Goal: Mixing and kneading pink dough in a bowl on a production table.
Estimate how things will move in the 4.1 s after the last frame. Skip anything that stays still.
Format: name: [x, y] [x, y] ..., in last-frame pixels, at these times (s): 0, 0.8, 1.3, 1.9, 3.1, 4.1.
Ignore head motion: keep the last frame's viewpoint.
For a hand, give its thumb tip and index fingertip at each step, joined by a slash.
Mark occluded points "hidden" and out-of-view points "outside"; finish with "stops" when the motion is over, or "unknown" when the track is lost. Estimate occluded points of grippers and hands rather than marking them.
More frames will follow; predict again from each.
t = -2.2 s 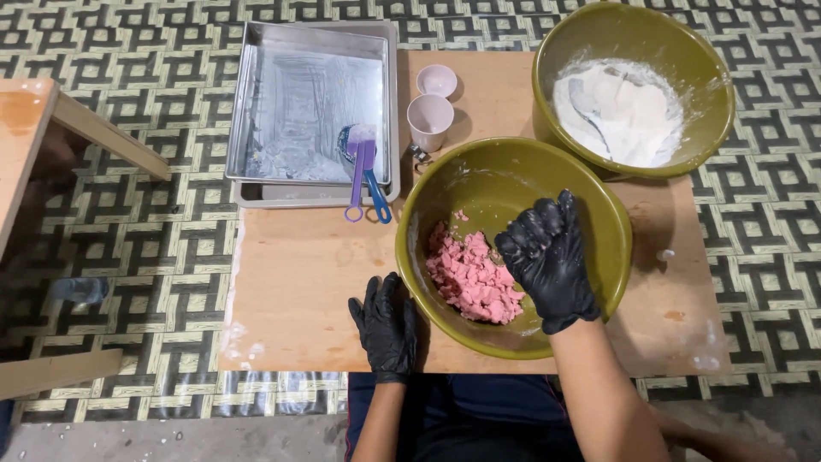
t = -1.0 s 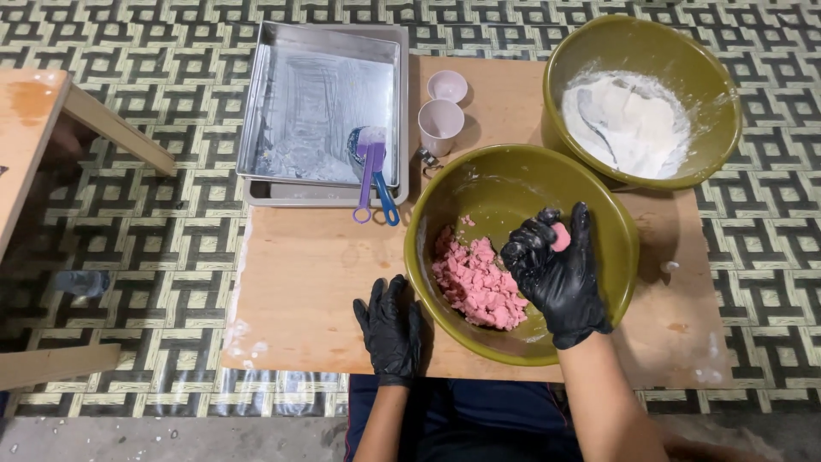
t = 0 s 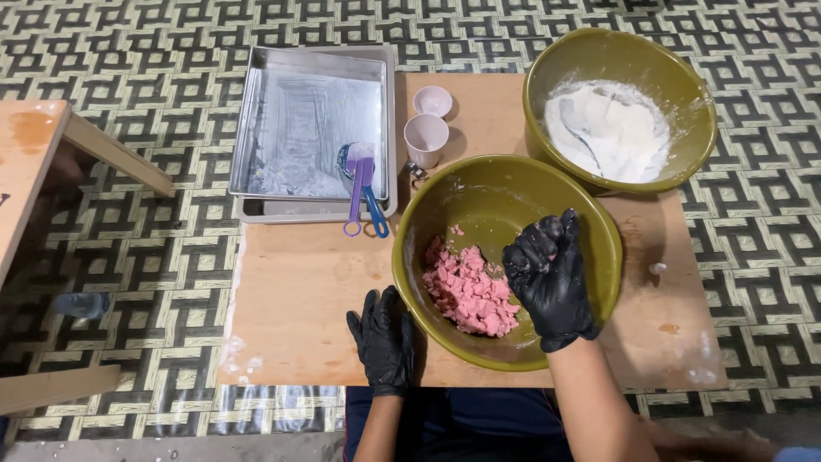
small piece of pink dough: [550, 254] [540, 249] [503, 234] hidden [509, 236] [531, 256]
right hand: [570, 215]/[560, 240] [562, 223]/[548, 217] [501, 233]/[495, 211] [554, 219]/[551, 263] [510, 234]/[497, 221] [533, 228]/[525, 228]

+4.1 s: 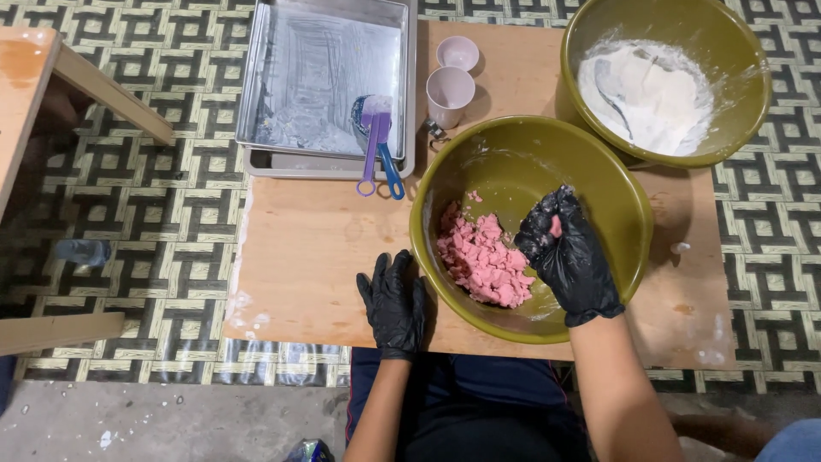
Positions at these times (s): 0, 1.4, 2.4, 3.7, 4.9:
small piece of pink dough: [555, 226] [547, 236] [518, 209] [525, 210] [533, 200]
right hand: [561, 196]/[552, 196] [550, 196]/[530, 215] [508, 211]/[512, 191] [532, 203]/[525, 205] [543, 196]/[534, 182]

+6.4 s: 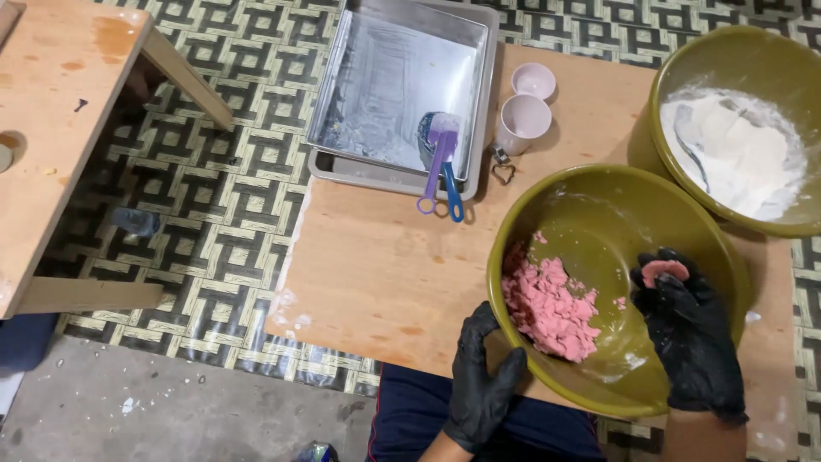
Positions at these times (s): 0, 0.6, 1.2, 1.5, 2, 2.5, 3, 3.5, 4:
small piece of pink dough: [665, 272] [643, 259] [643, 250] [645, 254] [624, 267] [638, 255] [628, 242] [596, 248] [604, 251]
small metal cookie cutter: [500, 157] [500, 157] [500, 157] [500, 157] [500, 157] [503, 148] [508, 135] [602, 256] hidden
left hand: [518, 348]/[501, 314] [514, 341]/[483, 296] [456, 193]/[439, 166] [500, 154]/[505, 138] [502, 154]/[498, 152] [509, 137]/[494, 109] [506, 128]/[508, 129] [612, 250]/[615, 223] [628, 250]/[603, 231]
right hand: [661, 281]/[658, 269] [667, 279]/[656, 252] [660, 266]/[653, 237] [657, 241]/[648, 214] [631, 261]/[626, 241] [646, 234]/[635, 208] [656, 263]/[642, 231] [606, 283]/[573, 264] [618, 265]/[612, 236]

